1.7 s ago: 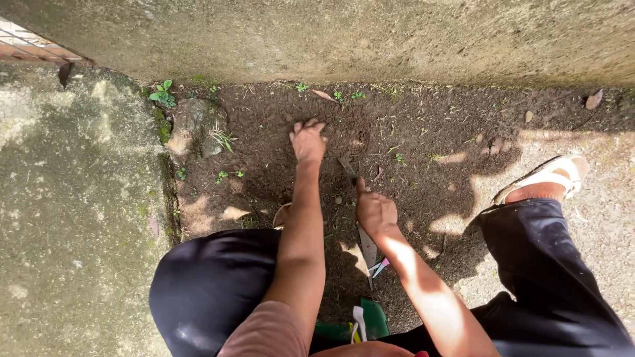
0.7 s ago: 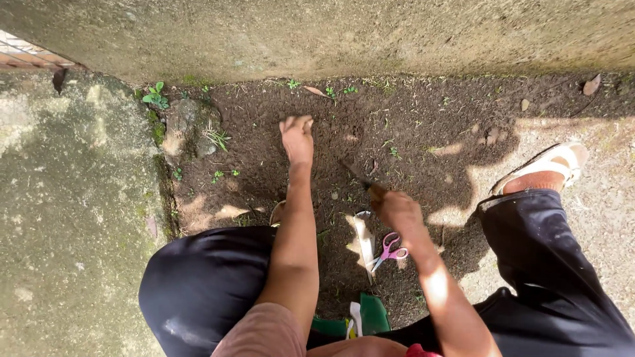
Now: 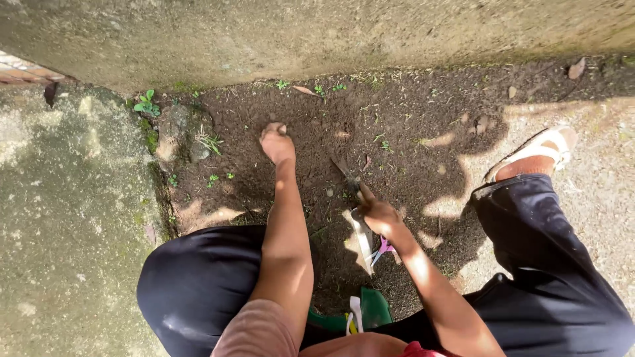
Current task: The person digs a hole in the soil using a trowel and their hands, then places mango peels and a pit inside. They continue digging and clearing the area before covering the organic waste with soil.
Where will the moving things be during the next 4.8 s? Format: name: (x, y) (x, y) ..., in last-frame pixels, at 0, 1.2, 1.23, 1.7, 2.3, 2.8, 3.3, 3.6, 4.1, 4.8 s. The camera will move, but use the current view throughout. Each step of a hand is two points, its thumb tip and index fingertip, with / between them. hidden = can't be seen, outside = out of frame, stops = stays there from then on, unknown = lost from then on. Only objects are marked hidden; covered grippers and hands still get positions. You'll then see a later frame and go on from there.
small trowel with wooden handle: (354, 183) (358, 177) (360, 174) (365, 177) (376, 185) (367, 174) (376, 163) (373, 154) (380, 145) (372, 160)
left hand: (280, 132)/(282, 126) (340, 188)/(340, 189) (340, 187)/(340, 189) (344, 180)/(343, 181) (333, 174)/(334, 180) (344, 173)/(329, 171) (350, 171)/(344, 173) (338, 175)/(333, 179) (341, 174)/(333, 176) (341, 170)/(335, 172)
right hand: (359, 203)/(362, 181) (358, 189)/(355, 190) (360, 191)/(359, 191) (361, 211)/(360, 193) (383, 201)/(375, 209) (365, 185)/(364, 189) (380, 177)/(369, 178) (374, 165)/(378, 166) (387, 160)/(379, 168) (376, 181)/(380, 176)

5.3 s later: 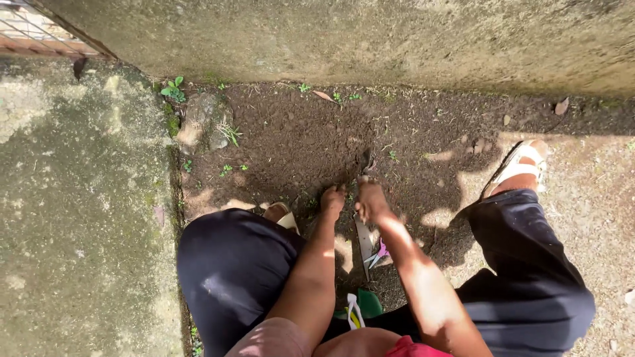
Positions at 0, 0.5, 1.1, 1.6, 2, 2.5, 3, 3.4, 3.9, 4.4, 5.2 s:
small trowel with wooden handle: (365, 172) (384, 182) (361, 189) (363, 219) (358, 204) (365, 205) (372, 191) (371, 202) (363, 200) (356, 217) (360, 201)
left hand: (344, 182)/(339, 186) (334, 175)/(333, 180) (339, 179)/(335, 180) (342, 182)/(340, 189) (333, 182)/(327, 185) (320, 174)/(316, 180) (325, 178)/(317, 177) (327, 177)/(323, 181) (331, 176)/(331, 183) (326, 174)/(324, 178) (328, 174)/(325, 174)
right hand: (364, 183)/(358, 193) (392, 206)/(384, 206) (361, 204)/(365, 207) (376, 227)/(363, 236) (359, 221)/(357, 218) (371, 211)/(365, 226) (373, 210)/(383, 196) (387, 228)/(383, 207) (378, 214)/(384, 209) (365, 225)/(357, 234) (368, 214)/(362, 218)

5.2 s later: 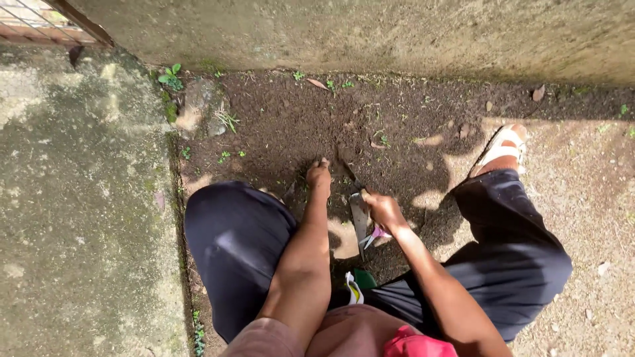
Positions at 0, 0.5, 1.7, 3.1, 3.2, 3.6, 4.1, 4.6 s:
small trowel with wooden handle: (357, 184) (360, 189) (349, 192) (351, 183) (353, 179) (370, 177) (364, 170) (374, 160)
left hand: (325, 160)/(322, 161) (326, 161)/(320, 161) (310, 156)/(311, 160) (309, 157)/(313, 160) (314, 158)/(314, 163) (324, 164)/(320, 168) (326, 163)/(324, 166) (327, 151)/(324, 153)
right hand: (365, 197)/(360, 201) (372, 209)/(364, 194) (364, 206)/(357, 195) (361, 197)/(354, 191) (352, 191)/(350, 195) (372, 193)/(368, 181) (364, 187)/(371, 173) (379, 173)/(375, 165)

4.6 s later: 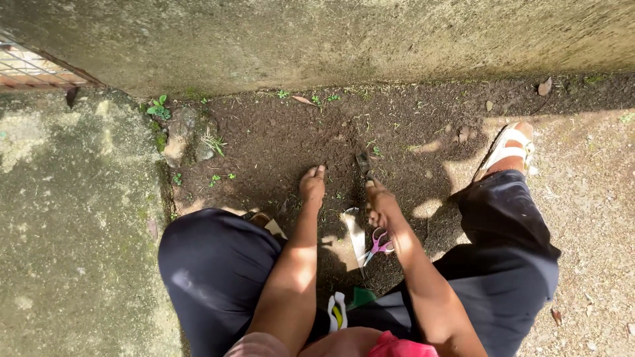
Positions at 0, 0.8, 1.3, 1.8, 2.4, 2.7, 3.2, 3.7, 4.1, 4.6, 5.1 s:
small trowel with wooden handle: (366, 174) (365, 156) (364, 155) (353, 142) (347, 146) (342, 153) (348, 150) (356, 163) (346, 149) (355, 162) (352, 162)
brown oval mango piece: hidden hidden hidden hidden (281, 183) (281, 183) (281, 183) (281, 182) (286, 184) (295, 169) (302, 115)
left hand: (322, 168)/(321, 169) (312, 170)/(308, 171) (316, 167)/(312, 167) (316, 169)/(313, 170) (315, 171)/(312, 172) (313, 171)/(312, 172) (317, 174)/(315, 176) (295, 175)/(289, 174) (298, 196)/(272, 179) (304, 173)/(293, 181) (308, 118)/(312, 126)
right hand: (371, 186)/(369, 178) (367, 166)/(370, 159) (369, 169)/(369, 157) (363, 172)/(357, 148) (352, 161)/(354, 151) (365, 178)/(352, 156) (347, 165)/(355, 156) (363, 170)/(362, 171) (354, 168)/(355, 147) (364, 186)/(360, 165) (358, 179)/(359, 164)

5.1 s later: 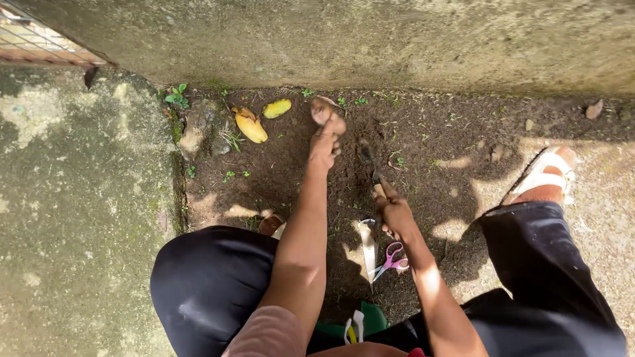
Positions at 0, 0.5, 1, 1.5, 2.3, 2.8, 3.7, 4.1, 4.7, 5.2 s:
small trowel with wooden handle: (375, 177) (328, 174) (363, 176) (380, 205) (382, 212) (386, 205) (402, 183) (400, 179) (398, 182) (405, 182)
brown oval mango piece: (327, 116) (342, 115) stops
long orange-yellow mango peel: (249, 125) (234, 123) (288, 121) (305, 107) (314, 113) stops
left hand: (334, 120)/(336, 129) (267, 136)/(247, 144) (304, 138)/(293, 130) (313, 126)/(302, 117) (339, 185)/(340, 185) (348, 184)/(346, 183) (351, 178)/(351, 177) (343, 186)/(342, 186) (346, 183)/(346, 181) (343, 174)/(346, 170)
right hand: (379, 197)/(382, 179) (335, 197)/(338, 174) (363, 202)/(372, 181) (392, 220)/(382, 214) (385, 224)/(381, 216) (382, 226)/(396, 207) (402, 199)/(401, 189) (395, 194)/(404, 184) (402, 193)/(396, 189) (404, 199)/(409, 182)

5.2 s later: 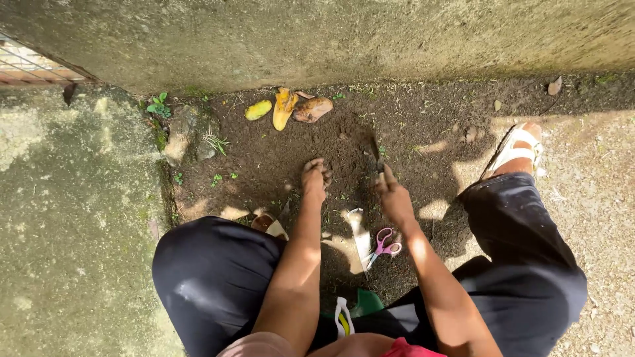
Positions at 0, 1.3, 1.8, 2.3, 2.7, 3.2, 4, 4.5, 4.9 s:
small trowel with wooden handle: (379, 164) (356, 146) (377, 189) (375, 187) (367, 203) (372, 187) (369, 201) (367, 193) (370, 216)
left hand: (320, 164)/(323, 160) (321, 168)/(325, 166) (335, 165)/(339, 164) (333, 178)/(337, 177) (336, 177)/(340, 176) (328, 181)/(331, 180) (336, 176)/(338, 174) (339, 186)/(339, 187) (332, 179)/(334, 174)
right hand: (380, 180)/(384, 164) (353, 164)/(360, 149) (383, 204)/(375, 193) (374, 212)/(384, 189) (374, 210)/(367, 214) (377, 212)/(380, 192) (377, 217)/(373, 208) (368, 210)/(375, 192) (381, 224)/(369, 221)

